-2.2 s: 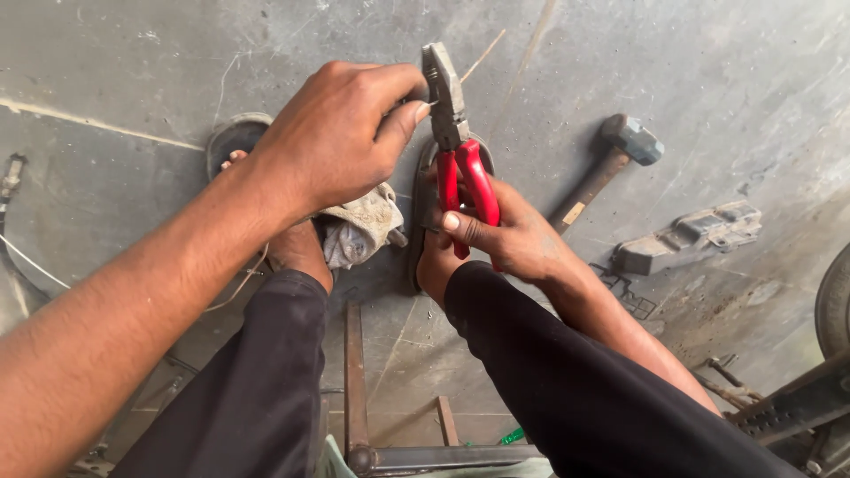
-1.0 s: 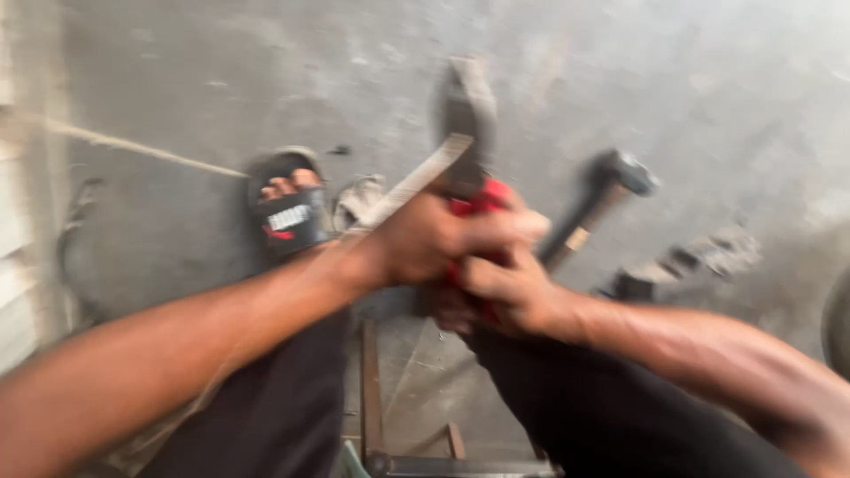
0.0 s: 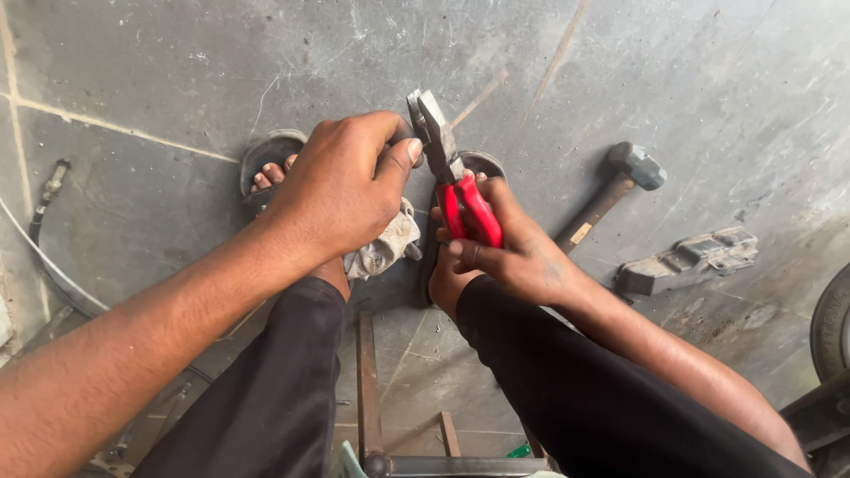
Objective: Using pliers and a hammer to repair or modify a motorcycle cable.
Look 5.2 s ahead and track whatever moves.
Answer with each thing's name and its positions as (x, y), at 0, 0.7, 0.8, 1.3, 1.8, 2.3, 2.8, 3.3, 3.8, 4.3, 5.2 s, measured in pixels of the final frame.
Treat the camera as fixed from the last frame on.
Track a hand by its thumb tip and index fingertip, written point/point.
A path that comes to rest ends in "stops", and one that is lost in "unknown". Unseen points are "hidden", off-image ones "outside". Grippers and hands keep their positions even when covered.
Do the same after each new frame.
red-handled pliers: (452, 183) (458, 173) (460, 169) (451, 178) (466, 172) (474, 179) (459, 200) (457, 202) (459, 194) (456, 195) (434, 202)
thin steel cable: (86, 295) (97, 299) (94, 291) (139, 307) (130, 310) (97, 300) (104, 318) (101, 327) (90, 336) (88, 337) (107, 303)
left hand: (415, 144)/(399, 160) (428, 143)/(408, 164) (417, 138)/(403, 168) (429, 194)/(446, 208) (353, 150)/(396, 172) (367, 145)/(383, 151) (403, 181)/(394, 198) (404, 180)/(390, 203) (408, 178)/(393, 195) (406, 177)/(393, 191) (488, 273)/(524, 251)
right hand: (455, 250)/(452, 187) (468, 257)/(442, 242) (475, 267)/(447, 253) (473, 222)/(474, 271) (476, 263)/(466, 261) (494, 269)/(458, 222) (478, 290)/(454, 261) (475, 286)/(453, 264) (467, 277)/(450, 251) (468, 276)/(453, 255) (483, 225)/(420, 253)

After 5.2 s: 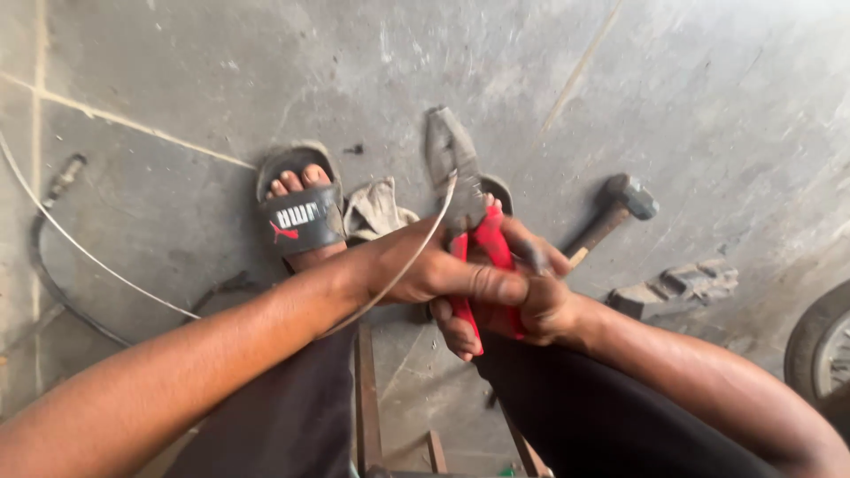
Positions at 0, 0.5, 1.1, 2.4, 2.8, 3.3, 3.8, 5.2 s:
red-handled pliers: (470, 223) (493, 211) (471, 201) (496, 218) (473, 218) (481, 215) (505, 213) (485, 222)
thin steel cable: (159, 300) (157, 300) (101, 325) (167, 301) (170, 308) (170, 303) (186, 298) (169, 300)
left hand: (522, 291)/(551, 274) (556, 259)/(526, 288) (438, 179)/(445, 182) (472, 200)/(466, 200) (450, 198)/(451, 205) (456, 191)/(453, 200) (461, 200)/(481, 210) (454, 197)/(449, 209)
right hand: (516, 247)/(448, 270) (498, 325)/(461, 318) (466, 266)/(454, 248) (470, 311)/(470, 299) (463, 297)/(448, 245) (476, 289)/(451, 271) (489, 233)/(505, 217) (492, 297)/(462, 252)

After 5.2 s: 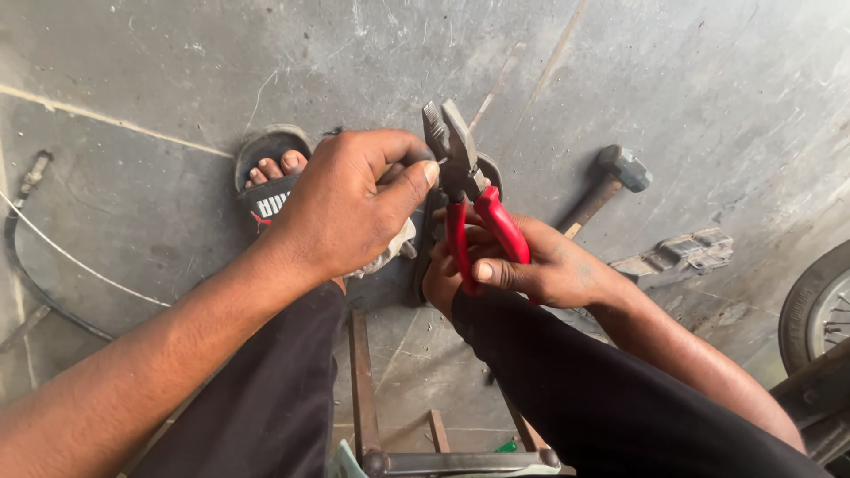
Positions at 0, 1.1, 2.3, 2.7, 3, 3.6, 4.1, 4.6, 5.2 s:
red-handled pliers: (467, 194) (492, 188) (479, 204) (480, 205) (492, 205) (516, 169) (601, 146) (393, 93) (291, 38)
thin steel cable: (133, 292) (150, 281) (144, 289) (152, 287) (157, 288) (546, 174) (661, 148) (526, 102) (512, 100)
dirty white rag: (396, 247) (396, 247) (396, 247) (396, 247) (396, 247) (396, 247) (396, 247) (366, 234) (409, 158)
left hand: (431, 169)/(428, 182) (437, 174)/(443, 187) (442, 186)/(441, 200) (443, 179)/(441, 196) (447, 172)/(440, 169) (518, 202)/(527, 217) (570, 187)/(561, 208) (410, 100)/(400, 114) (345, 163)/(330, 95)
right hand: (477, 272)/(446, 227) (481, 232)/(488, 183) (477, 278)/(457, 249) (498, 268)/(459, 261) (481, 287)/(477, 265) (553, 209)/(442, 256) (527, 226)/(476, 259) (389, 262)/(361, 231) (449, 196)/(428, 141)

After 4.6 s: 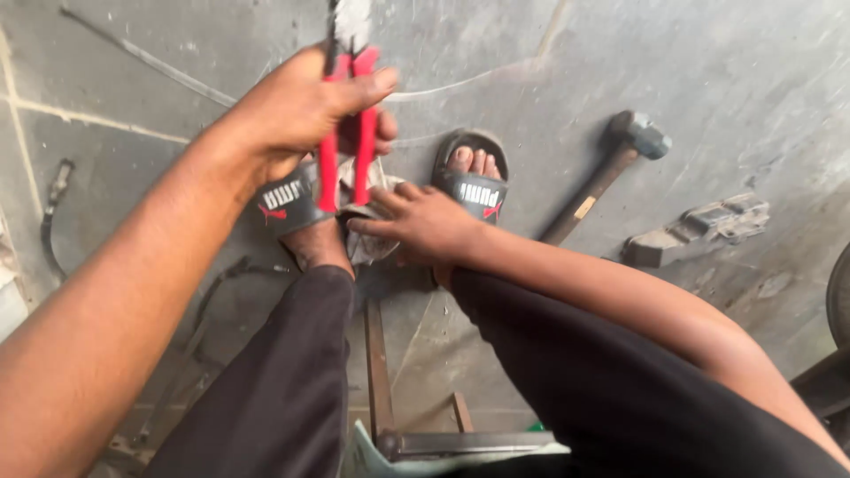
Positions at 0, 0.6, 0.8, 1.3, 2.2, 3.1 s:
red-handled pliers: (349, 64) (236, 14) (236, 14) (236, 14) (236, 14) hidden
thin steel cable: (511, 69) (497, 68) (497, 68) (505, 53) (469, 125) hidden
dirty white rag: (369, 219) (395, 137) (360, 95) (275, 219) (250, 219) (250, 219)
left hand: (393, 76)/(388, 94) (335, 146)/(318, 80) (342, 75)/(376, 85) (295, 168)/(263, 171) (338, 94)/(361, 66) unknown
right hand: (394, 246)/(364, 216) (438, 174)/(416, 119) (361, 162)/(367, 139) (369, 14)/outside (529, 162)/(512, 146) outside

